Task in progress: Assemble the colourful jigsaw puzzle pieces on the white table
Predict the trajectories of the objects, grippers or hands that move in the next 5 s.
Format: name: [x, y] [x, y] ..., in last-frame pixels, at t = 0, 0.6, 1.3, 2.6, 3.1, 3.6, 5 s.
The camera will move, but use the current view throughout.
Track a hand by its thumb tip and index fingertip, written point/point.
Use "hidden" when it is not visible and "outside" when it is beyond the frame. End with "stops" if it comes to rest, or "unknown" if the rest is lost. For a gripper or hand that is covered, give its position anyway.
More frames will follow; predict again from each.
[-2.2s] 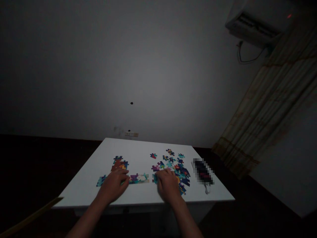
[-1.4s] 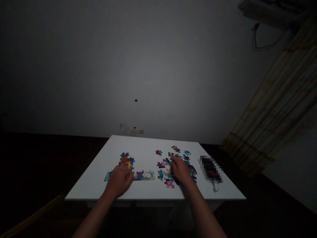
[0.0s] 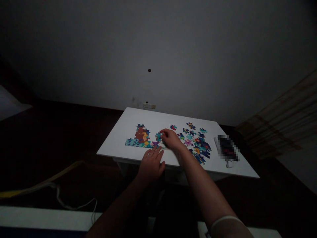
teal jigsaw piece: [159, 137] [152, 137] stops
right hand: [161, 136]/[159, 134] [154, 137]/[153, 134] [154, 140]/[150, 139] [206, 152]/[200, 153] [209, 151]/[205, 152] [207, 150]/[202, 153] [195, 140]/[192, 139]

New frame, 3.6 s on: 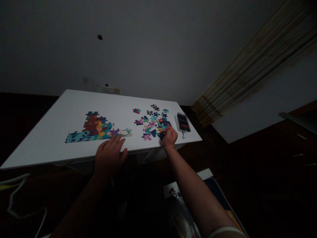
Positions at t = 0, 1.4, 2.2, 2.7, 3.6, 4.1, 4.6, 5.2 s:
pale turquoise jigsaw piece: [154, 119] [154, 119] [150, 115] [120, 124] [117, 125] [115, 128] [113, 129] [114, 131]
left hand: [125, 148]/[126, 140] [122, 147]/[125, 140] [124, 149]/[127, 142] [121, 147]/[124, 140] [96, 129]/[98, 122] [95, 129]/[98, 122] stops
right hand: [167, 129]/[164, 133] [157, 122]/[155, 121] [153, 117]/[153, 115] [123, 124]/[121, 117] [121, 124]/[120, 122] [118, 127]/[118, 125] [119, 127]/[116, 126] [118, 129]/[114, 130]

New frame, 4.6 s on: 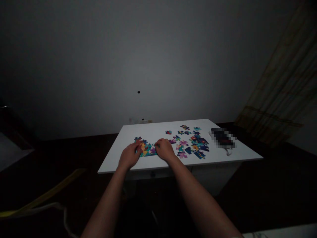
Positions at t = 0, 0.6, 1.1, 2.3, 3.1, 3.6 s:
left hand: [141, 148]/[143, 143] [140, 147]/[143, 143] [140, 148]/[142, 145] [140, 147]/[142, 143] [134, 148]/[135, 142] [130, 145]/[133, 144]
right hand: [157, 146]/[154, 146] [156, 147]/[154, 148] [157, 146]/[155, 147] [154, 155]/[154, 148] [160, 152]/[159, 154] [159, 152]/[158, 154]

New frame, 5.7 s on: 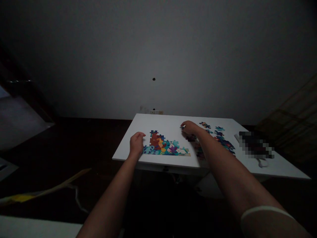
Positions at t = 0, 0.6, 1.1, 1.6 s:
red and teal jigsaw piece: [183, 126] [146, 141] [145, 144] [147, 143]
right hand: [183, 131]/[181, 129] [148, 140]/[147, 138] [147, 142]/[144, 142] [178, 140]/[174, 138]

